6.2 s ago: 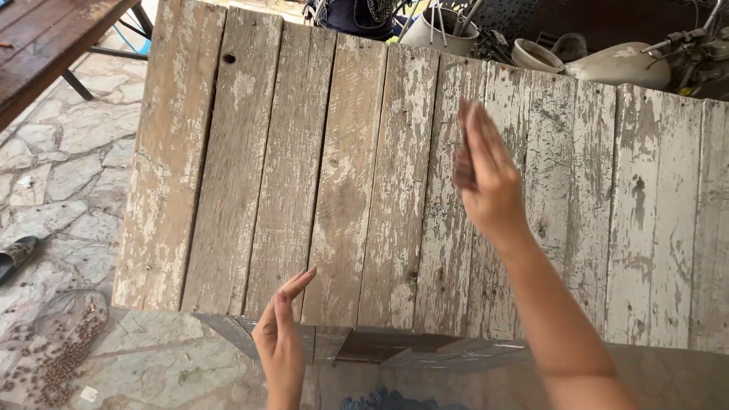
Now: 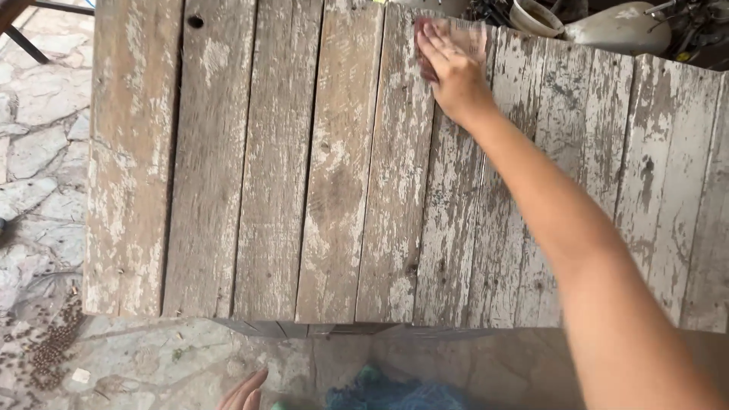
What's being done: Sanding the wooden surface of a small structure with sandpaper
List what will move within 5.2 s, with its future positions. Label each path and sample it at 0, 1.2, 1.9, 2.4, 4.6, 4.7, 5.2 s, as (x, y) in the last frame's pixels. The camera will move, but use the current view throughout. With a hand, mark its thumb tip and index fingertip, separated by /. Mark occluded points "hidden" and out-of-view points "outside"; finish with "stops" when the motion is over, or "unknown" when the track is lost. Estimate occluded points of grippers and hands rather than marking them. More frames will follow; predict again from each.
folded reddish-brown sandpaper sheet: (451, 48) (429, 157) (415, 198) (428, 164) (387, 287) (365, 288) (395, 162)
left hand: (256, 391)/(267, 373) (272, 393)/(275, 369) (267, 395)/(274, 373) (282, 398)/(287, 377) outside/(273, 389) outside/(264, 399) outside
right hand: (435, 71)/(422, 34) (393, 197)/(392, 148) (409, 209)/(383, 207) (405, 174)/(408, 151) (376, 312)/(353, 303) (362, 311)/(335, 300) (394, 193)/(363, 161)

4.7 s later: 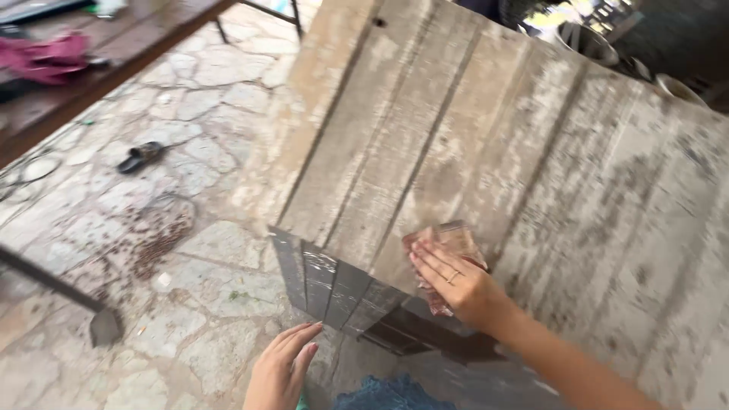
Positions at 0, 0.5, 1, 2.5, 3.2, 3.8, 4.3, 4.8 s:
folded reddish-brown sandpaper sheet: (444, 260) (500, 170) (459, 224) (578, 151) (572, 124) (590, 95) (598, 74) (575, 89)
left hand: (314, 346)/(322, 328) (242, 358)/(257, 339) (262, 350)/(269, 330) (370, 392)/(373, 369) (338, 389)/(349, 371) (328, 395)/(340, 374) (329, 388)/(339, 370) (332, 381)/(344, 365)
right hand: (434, 279)/(416, 260) (488, 200)/(473, 159) (445, 254)/(429, 228) (559, 174)/(535, 160) (547, 137)/(537, 117) (565, 107)/(568, 76) (569, 82)/(572, 55) (551, 100)/(551, 70)

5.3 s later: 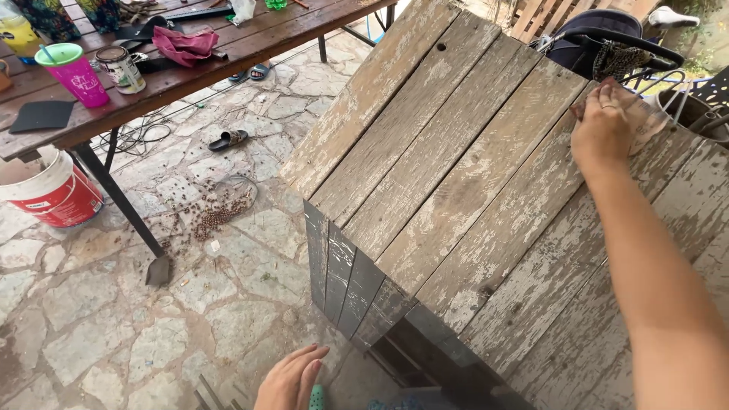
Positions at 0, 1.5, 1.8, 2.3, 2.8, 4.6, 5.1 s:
folded reddish-brown sandpaper sheet: (621, 116) (533, 208) (511, 231) (545, 192) (521, 210) (594, 215) (521, 283)
left hand: (317, 358)/(331, 348) (341, 367)/(352, 357) (351, 364)/(359, 353) (345, 364)/(356, 355) (341, 360)/(354, 356) (347, 362)/(358, 356) (361, 370)/(377, 360)
right hand: (596, 120)/(593, 92) (522, 217)/(509, 205) (486, 236)/(488, 239) (528, 211)/(503, 192) (517, 230)/(491, 212) (572, 230)/(552, 207) (507, 291)/(493, 283)

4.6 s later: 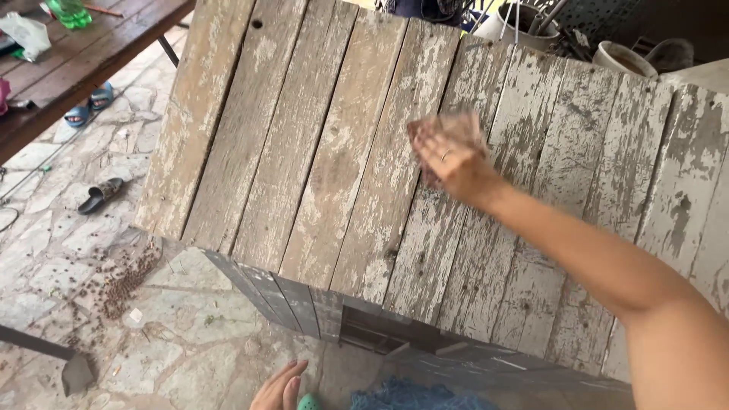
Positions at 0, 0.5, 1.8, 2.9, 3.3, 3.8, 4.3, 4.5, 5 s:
folded reddish-brown sandpaper sheet: (449, 143) (414, 231) (391, 277) (388, 280) (367, 268) (397, 289) (420, 296) (388, 269) (391, 283)
left hand: (297, 373)/(310, 360) (310, 375)/(325, 357) (299, 368)/(309, 353) (301, 375)/(311, 360) (288, 377)/(303, 364) (280, 365)/(298, 351) (283, 360)/(300, 348) (279, 354)/(297, 341) (272, 354)/(291, 344)
right hand: (437, 164)/(413, 149) (406, 243)/(390, 242) (390, 289)/(360, 284) (392, 288)/(359, 272) (363, 282)/(334, 259) (386, 300)/(363, 284) (413, 306)/(393, 292) (383, 277)/(367, 259) (391, 289)/(366, 280)

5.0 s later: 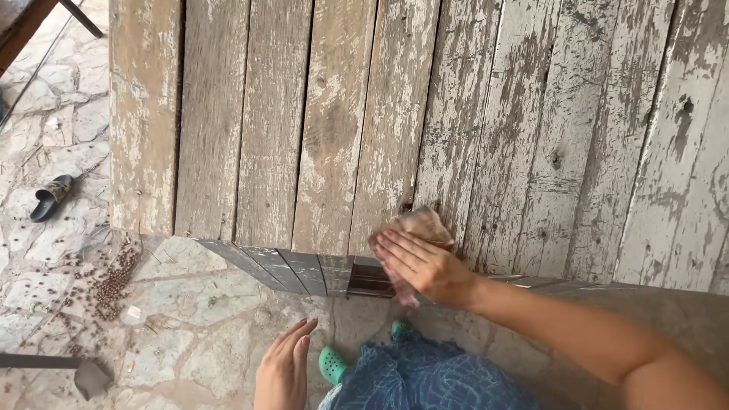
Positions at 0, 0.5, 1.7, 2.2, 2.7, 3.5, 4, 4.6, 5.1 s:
folded reddish-brown sandpaper sheet: (410, 246) (412, 239) (421, 212) (438, 226) (423, 241) (408, 236) (391, 223) (384, 244) (446, 236)
left hand: (303, 339)/(318, 324) (317, 339)/(329, 324) (367, 374)/(370, 352) (382, 382)/(382, 361) (337, 392)/(339, 366) (322, 380)/(323, 362) (313, 380)/(315, 360) stops
right hand: (411, 252)/(384, 249) (403, 250)/(383, 242) (416, 233)/(395, 236) (436, 236)/(412, 241) (422, 252)/(394, 247) (390, 259)/(379, 223) (369, 254)/(363, 206) (343, 269)/(349, 222) (422, 246)/(425, 224)

